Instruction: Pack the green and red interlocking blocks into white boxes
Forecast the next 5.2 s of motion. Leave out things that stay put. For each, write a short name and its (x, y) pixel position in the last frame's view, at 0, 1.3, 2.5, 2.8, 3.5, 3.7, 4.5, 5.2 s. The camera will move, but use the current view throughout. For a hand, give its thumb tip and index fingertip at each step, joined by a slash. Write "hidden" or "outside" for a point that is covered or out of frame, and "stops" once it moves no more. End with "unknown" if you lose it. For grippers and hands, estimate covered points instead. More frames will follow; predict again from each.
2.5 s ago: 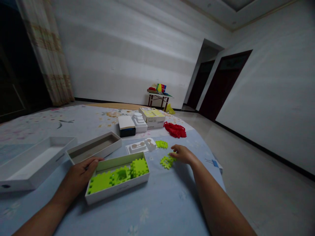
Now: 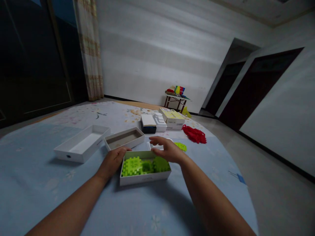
green interlocking block: (181, 147) hidden (181, 148) (166, 139) hidden hidden hidden hidden
left hand: (127, 149)/(132, 152) (133, 155)/(135, 152) (133, 154)/(134, 151) (130, 150)/(134, 152) (129, 148)/(134, 152) (129, 149)/(134, 152) stops

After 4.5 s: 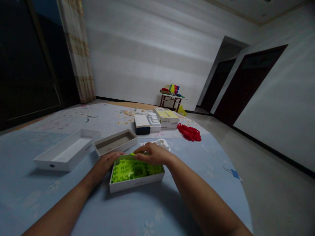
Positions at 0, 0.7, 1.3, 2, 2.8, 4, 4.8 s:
white box of green blocks: (137, 173) (137, 174) (136, 175) (137, 173) (137, 172) (138, 179) (138, 179)
white molded insert tray: (157, 144) (157, 144) (157, 144) (157, 144) (154, 146) (133, 166) (136, 170)
left hand: (120, 153)/(127, 155) (121, 154)/(127, 155) (121, 154)/(128, 155) (122, 154)/(128, 155) (126, 158)/(127, 156) (118, 151)/(126, 155) (124, 157)/(129, 155)
right hand: (138, 157)/(135, 155) (136, 169)/(133, 160) (130, 174)/(126, 172) (140, 154)/(137, 153) (166, 146)/(161, 139) (150, 171)/(150, 152) (151, 175)/(149, 155)

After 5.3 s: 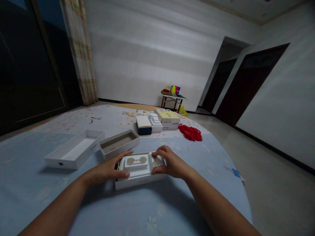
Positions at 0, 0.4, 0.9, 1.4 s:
white molded insert tray: (140, 165) (143, 165) (145, 162) (146, 159)
left hand: (127, 174)/(132, 153) (127, 175)/(133, 153) (125, 168)/(131, 151) (123, 166)/(131, 151)
right hand: (154, 176)/(152, 156) (157, 174)/(155, 149) (163, 183)/(157, 147) (171, 155)/(170, 138)

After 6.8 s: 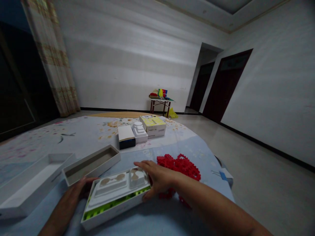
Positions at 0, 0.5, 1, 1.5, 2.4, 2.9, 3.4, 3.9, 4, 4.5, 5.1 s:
white box of green blocks: (117, 200) (173, 138) (174, 136) stops
white molded insert tray: (119, 185) (174, 133) (175, 133) stops
white box with white interior: (32, 184) (32, 184) (32, 184) (32, 184) (26, 189) (21, 194) (119, 204) (120, 206) (122, 205) (119, 206) (117, 206)
right hand: (148, 204)/(135, 163) (181, 147)/(184, 131) (175, 142)/(184, 134) (175, 137)/(184, 130) (136, 215)/(129, 199) (142, 199)/(137, 185) (152, 184)/(150, 170) (146, 207)/(144, 205) (151, 198)/(147, 194) (171, 168)/(169, 161) (174, 174)/(170, 159)

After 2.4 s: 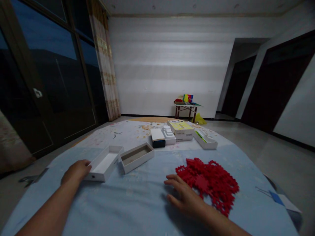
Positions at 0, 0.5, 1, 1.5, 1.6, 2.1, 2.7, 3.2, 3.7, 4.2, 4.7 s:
white box with white interior: (109, 159) (110, 160) (157, 186) (158, 188) (160, 188) (156, 190) (155, 189) (153, 189) (156, 189) stops
red interlocking block: hidden hidden hidden hidden hidden hidden hidden (210, 163) (205, 165) (195, 164) (196, 164)
right hand: (171, 198)/(165, 184) (176, 187)/(170, 175) (185, 177)/(181, 165) (180, 193)/(177, 192) (184, 187)/(180, 184) (202, 168)/(199, 162) (205, 175)/(201, 160) (208, 164)/(210, 156) (208, 171)/(205, 158) (200, 173)/(193, 158) (198, 171)/(193, 157)

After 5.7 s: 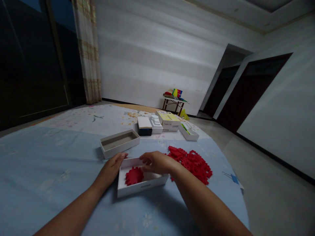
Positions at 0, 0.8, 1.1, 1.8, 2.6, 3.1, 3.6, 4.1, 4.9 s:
red interlocking block: (134, 176) (127, 179) (127, 179) (127, 179) (127, 179) (127, 179) hidden hidden hidden
red interlocking block: hidden (173, 149) (176, 148) (182, 145) (173, 150) (133, 173) (130, 177) (127, 177) (126, 177)
left hand: (125, 154)/(128, 156) (124, 154)/(128, 156) (124, 154)/(127, 156) (123, 155)/(127, 157) (125, 155)/(128, 157) (125, 155)/(129, 157) (127, 156)/(131, 158) (128, 157)/(130, 162) (127, 157)/(125, 166)
right hand: (142, 172)/(138, 161) (172, 147)/(174, 142) unknown

